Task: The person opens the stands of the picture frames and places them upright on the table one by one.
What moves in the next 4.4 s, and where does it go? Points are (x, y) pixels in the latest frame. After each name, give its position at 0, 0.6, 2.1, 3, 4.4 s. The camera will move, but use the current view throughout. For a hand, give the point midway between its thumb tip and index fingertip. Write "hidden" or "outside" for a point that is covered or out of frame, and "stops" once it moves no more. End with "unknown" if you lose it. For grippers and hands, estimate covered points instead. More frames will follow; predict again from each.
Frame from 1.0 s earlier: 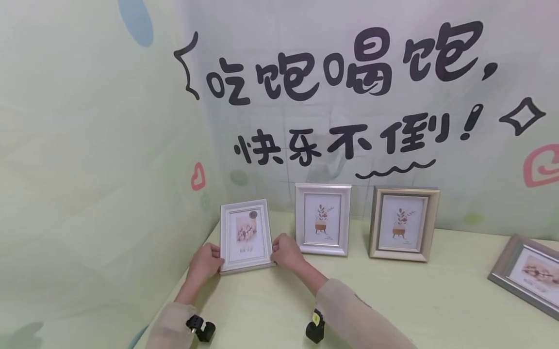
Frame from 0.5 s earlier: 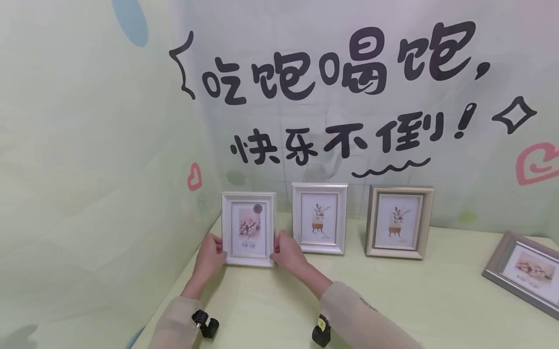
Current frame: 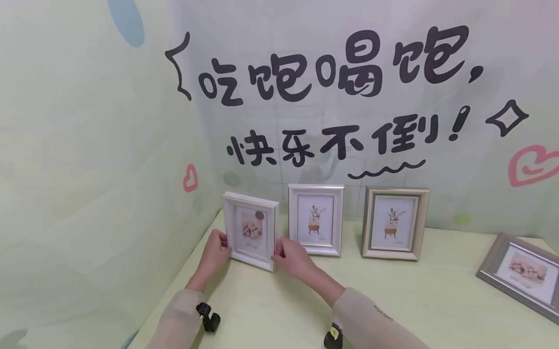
left hand: (220, 242) (230, 239) (248, 227) (235, 230) (244, 224)
right hand: (267, 256) (272, 250) (262, 258) (242, 233) (252, 250)

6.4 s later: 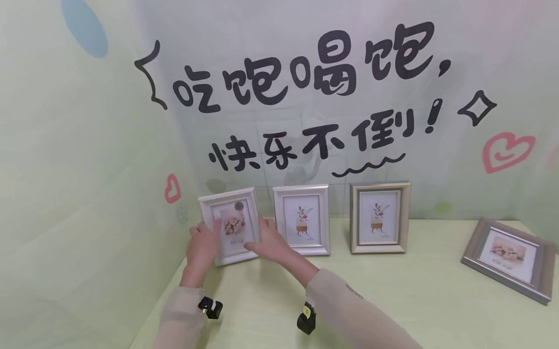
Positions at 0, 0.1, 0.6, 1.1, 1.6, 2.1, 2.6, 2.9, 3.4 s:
left hand: (201, 221) (202, 222) (198, 219) (245, 211) (285, 215) (319, 223) (354, 238) (374, 248) (412, 264)
right hand: (244, 228) (243, 228) (252, 232) (268, 223) (296, 216) (324, 219) (366, 232) (391, 237) (444, 251)

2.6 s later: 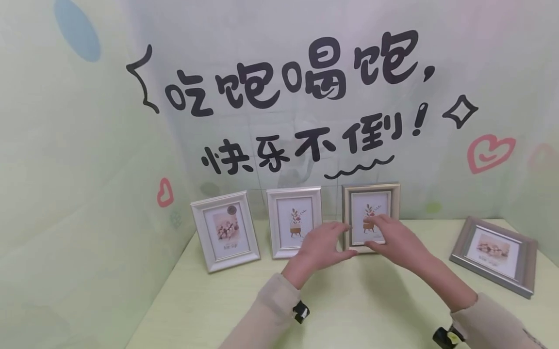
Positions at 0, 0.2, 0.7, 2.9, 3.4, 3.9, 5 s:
gray metallic picture frame with pink flower photo: (493, 253) (493, 253) (493, 253) (477, 265) (475, 246) (476, 245) (467, 256)
left hand: (347, 238) (366, 248) (403, 263) (436, 277) (424, 263) (418, 255) (470, 243)
right hand: (358, 232) (382, 237) (433, 249) unknown

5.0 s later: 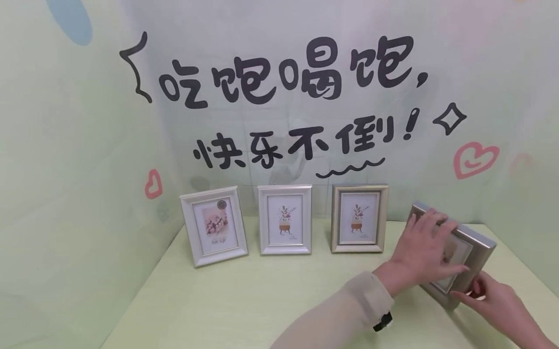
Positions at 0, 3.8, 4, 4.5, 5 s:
gray metallic picture frame with pink flower photo: (449, 257) (441, 261) (443, 261) (453, 251) (441, 225)
left hand: (452, 245) (406, 239) (406, 239) (413, 240) (413, 232)
right hand: (451, 291) (454, 262) (472, 281) (461, 271) (452, 226)

